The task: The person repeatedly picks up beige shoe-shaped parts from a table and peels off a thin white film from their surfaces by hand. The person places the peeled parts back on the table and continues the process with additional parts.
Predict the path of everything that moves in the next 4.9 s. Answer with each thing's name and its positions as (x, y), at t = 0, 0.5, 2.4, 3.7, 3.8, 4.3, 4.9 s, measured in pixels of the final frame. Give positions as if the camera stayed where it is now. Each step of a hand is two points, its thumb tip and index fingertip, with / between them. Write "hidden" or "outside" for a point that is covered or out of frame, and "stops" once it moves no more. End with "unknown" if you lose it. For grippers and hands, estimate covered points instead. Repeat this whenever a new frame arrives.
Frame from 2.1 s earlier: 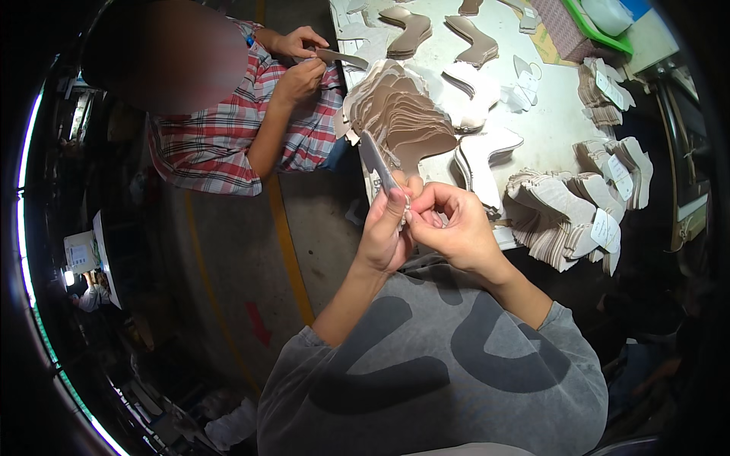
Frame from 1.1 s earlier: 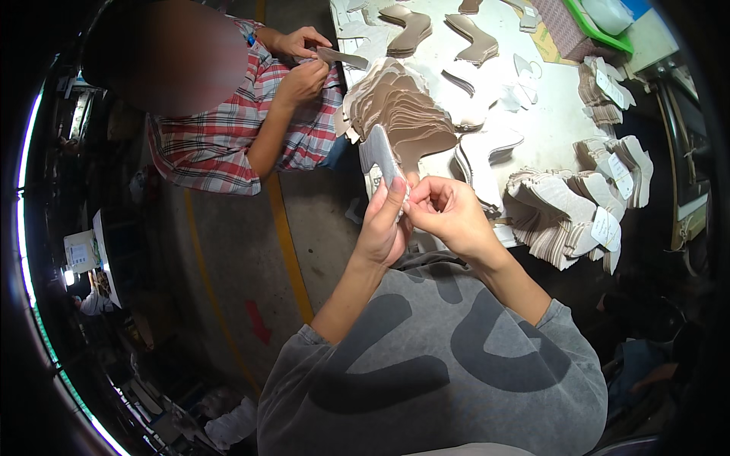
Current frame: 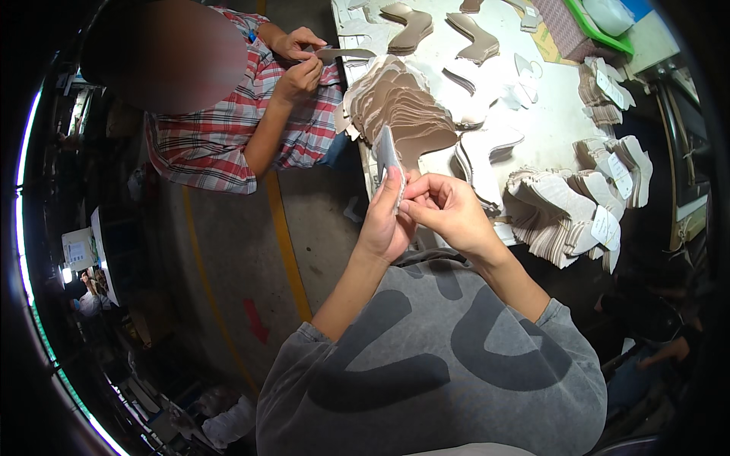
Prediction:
beige V-shaped shoe part: (389, 160) (384, 162) (409, 190) (417, 219) (417, 221) (401, 211) (417, 230)
left hand: (387, 168)/(408, 181) (388, 170)/(409, 179) (392, 224)/(382, 154) (427, 235)/(418, 191) (427, 236)/(419, 193) (425, 232)/(404, 196) (412, 210)/(402, 222)
right hand: (402, 207)/(402, 201) (399, 202)/(405, 199) (429, 180)/(418, 171) (431, 211)/(421, 227) (430, 213)/(418, 226) (431, 209)/(425, 220) (417, 210)/(431, 223)

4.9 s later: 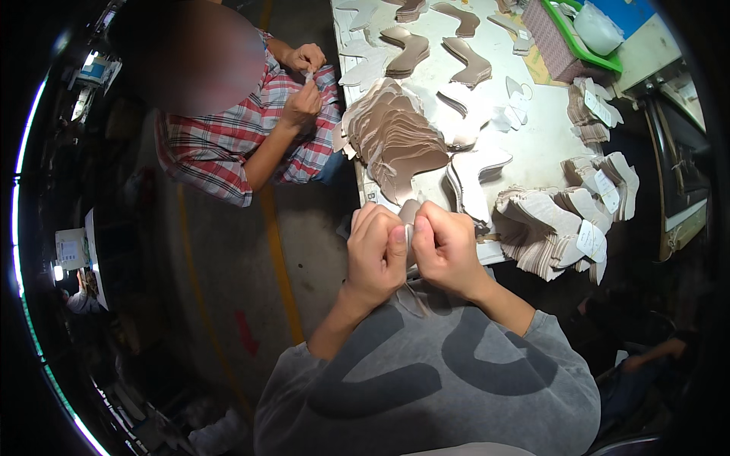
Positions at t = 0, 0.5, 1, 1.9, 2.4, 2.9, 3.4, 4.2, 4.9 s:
beige V-shaped shoe part: (408, 242) (399, 255) (402, 266) (398, 239) (400, 258) (408, 209) (400, 214) (224, 226) (389, 204)
beige V-shaped shoe part: hidden hidden hidden hidden hidden hidden (407, 215) (520, 189) hidden
left hand: (404, 223)/(395, 234) (393, 221)/(387, 234) (396, 213)/(393, 224) (389, 219)/(382, 230) (398, 238)/(390, 233) (392, 209)/(381, 220) (398, 227)/(395, 238) (196, 266)/(211, 274) (327, 240)/(347, 232)
right hand: (409, 224)/(422, 236) (398, 220)/(412, 236) (400, 220)/(410, 231) (405, 230)/(415, 239) (404, 247)/(411, 268) (410, 218)/(416, 231) (407, 227)/(416, 237) (527, 184)/(521, 199) (454, 236)/(461, 245)

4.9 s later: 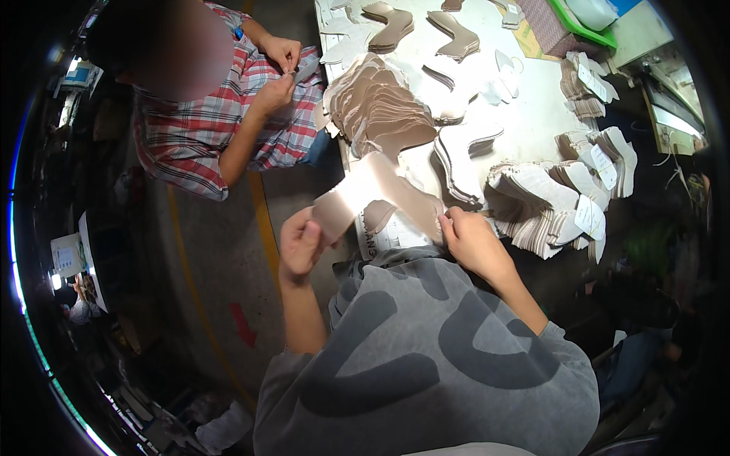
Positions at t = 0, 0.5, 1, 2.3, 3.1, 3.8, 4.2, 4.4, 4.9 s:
beige V-shaped shoe part: (374, 182) (404, 197) hidden hidden hidden hidden hidden hidden hidden
beige V-shaped shoe part: (456, 144) (457, 145) (425, 168) (416, 204) (416, 204) (416, 204) (414, 201) (417, 204) (407, 197)
shoe part with white film: hidden hidden hidden (456, 148) (461, 153) (487, 160) (488, 159) (478, 163) (436, 170)
left hand: (310, 223)/(332, 213) (363, 214)/(356, 226) (400, 200)/(411, 187) (367, 205)/(364, 206) (387, 199)/(381, 186) (408, 163)/(404, 153) (386, 216)/(392, 205) (399, 222)/(406, 196) (409, 194)/(393, 158)
right hand: (445, 214)/(453, 222) (463, 196)/(467, 177) (429, 223)/(432, 210) (461, 199)/(465, 178) (479, 179)/(480, 168) (533, 182)/(531, 175) (540, 177)/(538, 169) (527, 175)/(524, 168) (481, 185)/(475, 176)

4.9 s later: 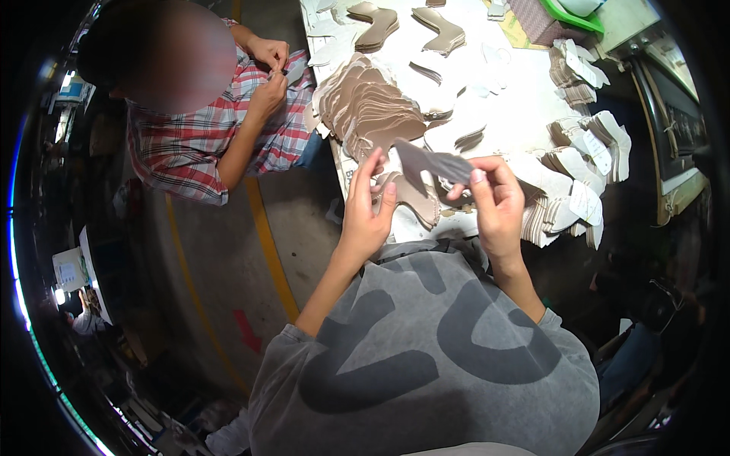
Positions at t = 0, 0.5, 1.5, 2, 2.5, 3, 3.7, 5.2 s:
shoe part with white film: (424, 163) (405, 210) (408, 213) (401, 229) (404, 235) (408, 227) (403, 230) (394, 239)
left hand: (401, 189)/(383, 154) (402, 212)/(397, 200) (406, 224)/(392, 221) (400, 219)/(390, 214) (400, 232)/(387, 227) (408, 225)/(395, 226) (401, 222)/(388, 225) (395, 208)/(391, 211)
right hand: (471, 175)/(463, 166) (422, 212)/(426, 205) (417, 219)/(420, 209) (417, 243)/(406, 236) (412, 243)/(411, 229) (414, 231)/(412, 218) (399, 245)/(405, 237) (388, 224)/(407, 229)

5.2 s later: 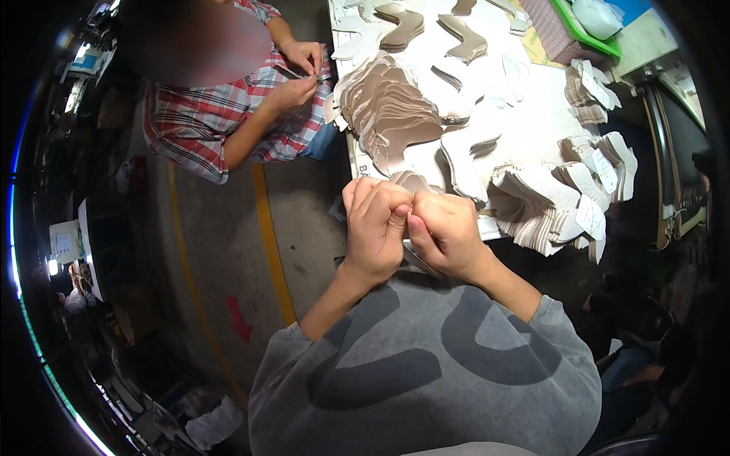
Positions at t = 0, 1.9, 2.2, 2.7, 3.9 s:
shoe part with white film: (408, 234) (411, 213) (402, 208) (407, 187) (413, 200)
left hand: (413, 203)/(408, 206) (410, 203)/(395, 201) (404, 192)/(393, 202) (403, 178)/(397, 189) (407, 176)/(404, 182)
right hand: (405, 218)/(422, 225) (411, 207)/(422, 217) (404, 189)/(418, 202) (406, 181)/(418, 195) (413, 176)/(420, 192)

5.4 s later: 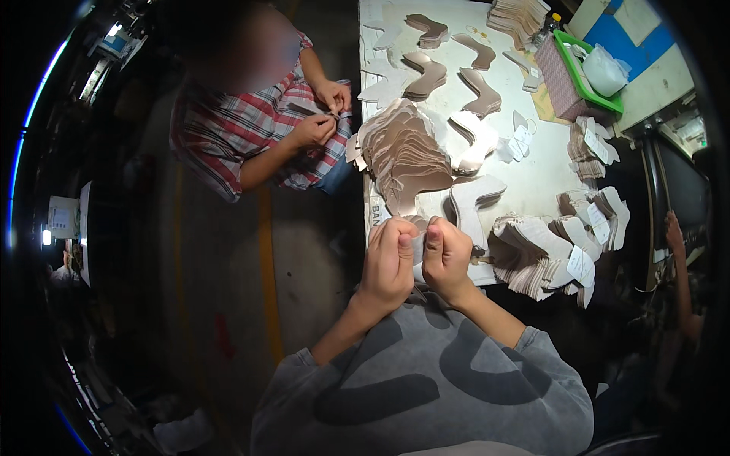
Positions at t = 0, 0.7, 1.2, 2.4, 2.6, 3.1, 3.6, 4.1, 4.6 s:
shoe part with white film: (419, 249) (408, 259) (402, 290) (394, 291) (395, 290) (401, 291) stops
left hand: (405, 231)/(407, 236) (392, 243)/(391, 241) (393, 275)/(391, 259) (382, 285)/(381, 261) (382, 283)/(382, 262) (398, 278)/(395, 260) (401, 283)/(395, 263) stops
right hand: (425, 226)/(428, 243) (420, 238)/(417, 266) (399, 279)/(385, 290) (398, 292)/(400, 300) (399, 289)/(404, 297) (401, 301)/(407, 303) (404, 302)/(398, 304) stops

